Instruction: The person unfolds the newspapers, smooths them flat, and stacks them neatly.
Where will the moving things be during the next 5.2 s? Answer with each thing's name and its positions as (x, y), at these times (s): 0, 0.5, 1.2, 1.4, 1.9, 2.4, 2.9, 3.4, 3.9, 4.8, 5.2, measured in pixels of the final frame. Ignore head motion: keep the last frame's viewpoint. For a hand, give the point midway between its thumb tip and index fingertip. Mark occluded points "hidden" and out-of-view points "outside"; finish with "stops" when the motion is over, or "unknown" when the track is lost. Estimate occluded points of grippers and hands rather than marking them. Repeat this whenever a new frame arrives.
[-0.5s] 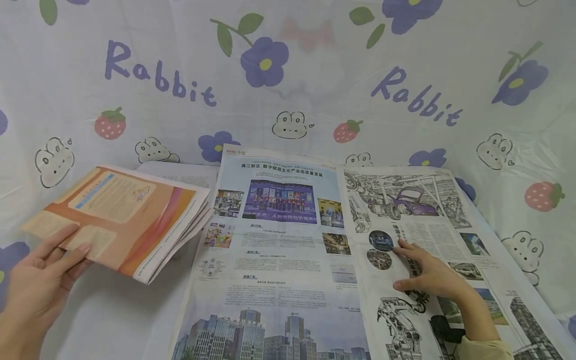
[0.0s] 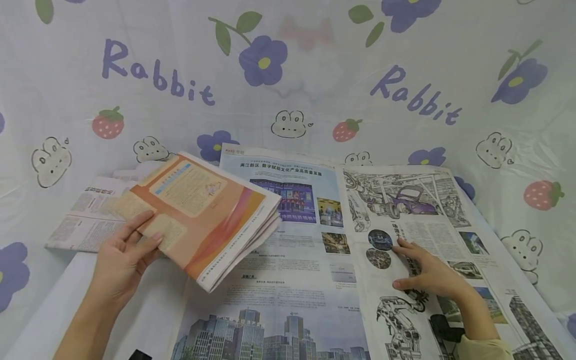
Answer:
newspaper with orange and red page: (198, 217) (278, 249) (273, 260) (275, 261) (284, 267) (282, 267) (282, 268) (280, 268) (285, 272) (285, 270) (281, 266)
left hand: (175, 219) (247, 239) (255, 252) (255, 252) (258, 252) (253, 250) (251, 250) (252, 248) (254, 252) (272, 250) (313, 269)

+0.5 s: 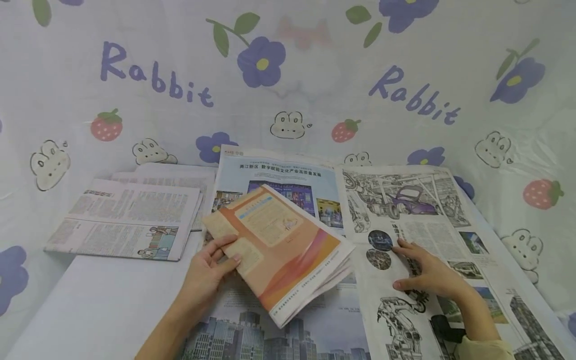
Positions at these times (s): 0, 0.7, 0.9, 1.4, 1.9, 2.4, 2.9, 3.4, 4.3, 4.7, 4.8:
newspaper with orange and red page: (277, 250) (273, 262) (275, 262) (284, 268) (282, 268) (281, 269) (280, 270) (285, 273) (285, 272) (280, 267) (280, 267)
left hand: (247, 240) (254, 253) (255, 253) (257, 254) (253, 252) (251, 251) (251, 250) (253, 253) (272, 251) (313, 270) (313, 270)
right hand: (387, 256) (363, 247) (338, 253) (329, 257) (322, 270) (322, 272) (322, 273) (319, 275) (320, 268) (321, 263) (318, 264)

